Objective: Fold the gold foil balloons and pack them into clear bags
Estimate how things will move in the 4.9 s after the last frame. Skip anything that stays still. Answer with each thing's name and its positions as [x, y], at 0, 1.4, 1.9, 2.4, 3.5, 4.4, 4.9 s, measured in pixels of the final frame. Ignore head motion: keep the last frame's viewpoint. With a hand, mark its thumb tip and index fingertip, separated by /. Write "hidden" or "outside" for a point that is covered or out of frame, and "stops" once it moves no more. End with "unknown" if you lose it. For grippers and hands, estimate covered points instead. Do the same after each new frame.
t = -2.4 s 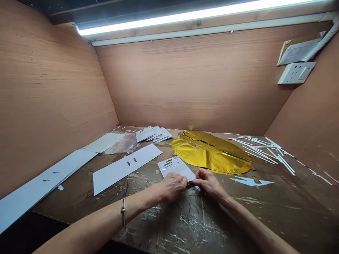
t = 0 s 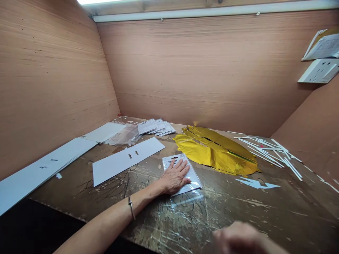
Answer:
bagged white balloon packet: [181, 175] [165, 145] [153, 132] [145, 124] stops
gold foil balloon: [222, 158] [222, 158] [221, 161] [223, 160] [225, 139] [210, 72] [184, 180]
left hand: [191, 180]/[191, 167] [155, 152]/[151, 148] unknown
right hand: [232, 246]/outside [176, 154]/[174, 149] [239, 155]/[238, 151] [241, 149]/[242, 153] [236, 121]/[237, 125] [269, 17]/[272, 30] unknown

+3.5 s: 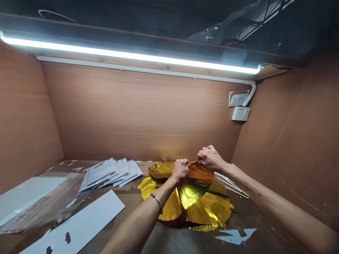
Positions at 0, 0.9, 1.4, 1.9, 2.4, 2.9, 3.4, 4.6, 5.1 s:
gold foil balloon: [194, 183] [131, 148] outside outside outside outside outside outside outside
left hand: [190, 163]/[191, 167] [126, 160]/[130, 162] [75, 242]/[81, 233] [97, 226]/[98, 226] outside outside outside outside outside
right hand: [200, 158]/[201, 162] [188, 100]/[199, 100] unknown

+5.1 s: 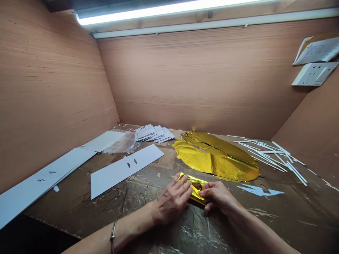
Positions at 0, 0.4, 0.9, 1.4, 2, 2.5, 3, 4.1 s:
gold foil balloon: [194, 189] [194, 189] [182, 207] [187, 196] [179, 203] [177, 203] [177, 200] hidden
white folding header card: [128, 169] [128, 169] [128, 169] [142, 206] [140, 190] [147, 186] [151, 191] [172, 205]
left hand: [188, 198]/[193, 188] [188, 197]/[192, 190] [166, 181]/[167, 171] [130, 239]/[138, 199] [128, 188]/[121, 172] [137, 173]/[135, 172] [147, 180]/[150, 176] [176, 242]/[173, 194]
right hand: [200, 193]/[205, 192] [204, 199]/[201, 182] [194, 197]/[194, 198] [191, 190]/[194, 199] [182, 194]/[186, 198] [183, 195]/[186, 198] [186, 194]/[190, 198] [187, 193]/[188, 199]

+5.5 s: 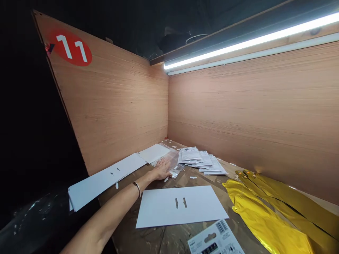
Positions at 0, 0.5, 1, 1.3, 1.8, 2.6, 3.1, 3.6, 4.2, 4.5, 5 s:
white folding header card: hidden hidden [284, 248] outside outside outside outside outside outside outside outside
clear plastic bag: [171, 163] [171, 161] [187, 202] outside outside outside [213, 249] [208, 225] [225, 239] [246, 247] outside
left hand: [173, 174]/[174, 167] [168, 168]/[167, 166] [194, 200]/[194, 203] outside outside/[191, 244] [205, 242]/[200, 238] [220, 246]/[212, 251] [206, 236]/[204, 252] [225, 249]/outside outside outside

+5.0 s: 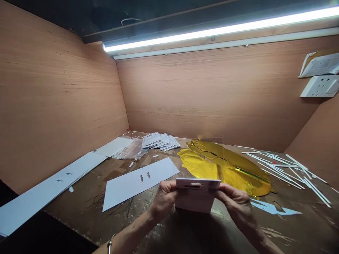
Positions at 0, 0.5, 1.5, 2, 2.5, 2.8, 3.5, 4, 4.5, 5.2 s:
white folding header card: [197, 195] [194, 190] [189, 186] [189, 182] [188, 182] [195, 177] [189, 184] [189, 189] stops
clear plastic bag: [197, 190] [194, 188] [191, 193] [190, 188] [190, 187] [196, 179] [191, 187] [190, 194] stops
left hand: [188, 190]/[193, 186] [183, 188]/[188, 185] [181, 192]/[173, 178] [184, 201]/[184, 189] [182, 198]/[184, 193] [187, 186]/[186, 187] [197, 202]/[190, 200] [199, 195]/[195, 180] [198, 195]/[196, 181] [199, 197]/[197, 183]
right hand: [212, 190]/[208, 189] [207, 196]/[202, 196] [239, 174]/[241, 168] [292, 182]/[298, 186] unknown

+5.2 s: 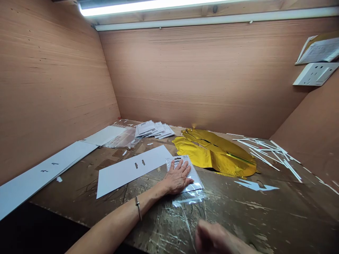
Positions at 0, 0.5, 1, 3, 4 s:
white folding header card: [184, 174] [184, 174] [185, 175] [190, 196] [184, 190]
clear plastic bag: [185, 179] [186, 179] [186, 179] [190, 196] [184, 190]
right hand: [209, 251]/[209, 250] [196, 218]/[203, 221] unknown

